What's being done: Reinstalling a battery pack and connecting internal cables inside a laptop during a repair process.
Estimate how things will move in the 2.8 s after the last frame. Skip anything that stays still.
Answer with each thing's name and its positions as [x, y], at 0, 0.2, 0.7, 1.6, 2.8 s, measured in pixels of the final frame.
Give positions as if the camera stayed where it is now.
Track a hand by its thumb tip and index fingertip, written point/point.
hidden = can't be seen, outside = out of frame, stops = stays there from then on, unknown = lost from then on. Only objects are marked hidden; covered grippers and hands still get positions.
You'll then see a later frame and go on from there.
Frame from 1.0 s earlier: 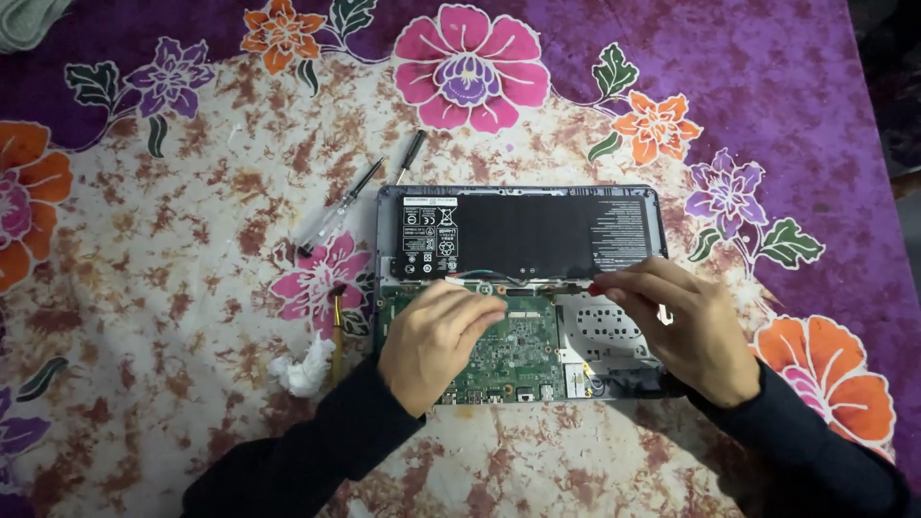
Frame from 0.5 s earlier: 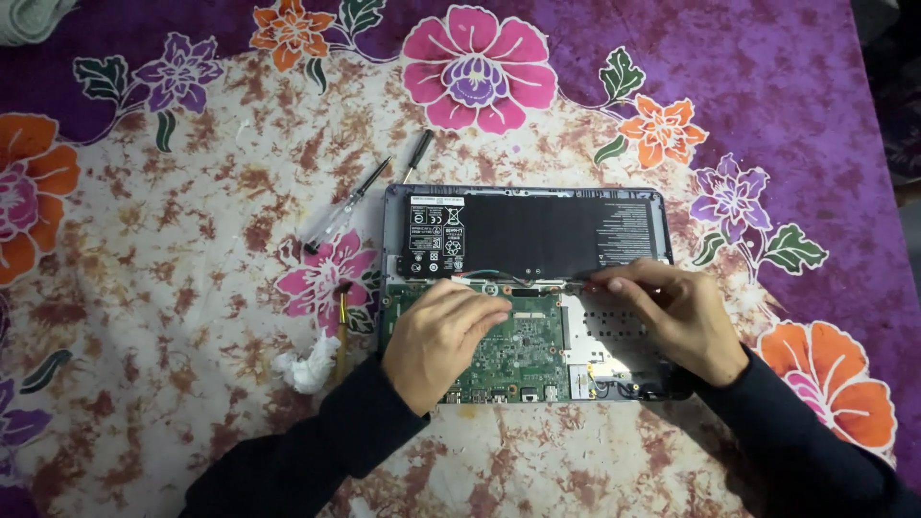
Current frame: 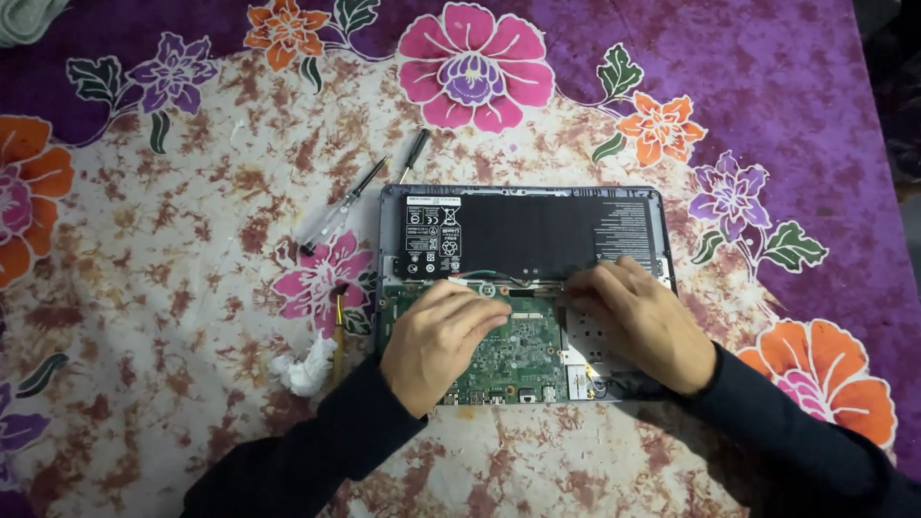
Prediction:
thin internal laptop cable: [541, 291] [540, 290] [538, 286] [539, 286] [540, 336]
left hand: [506, 317]/[508, 310] [504, 316]/[508, 310] [502, 314]/[506, 311] [508, 320]/[504, 319] [513, 345]/[514, 329]
right hand: [575, 299]/[564, 289] [575, 301]/[567, 289] [581, 294]/[571, 284] [569, 298]/[565, 285] [581, 354]/[571, 340]

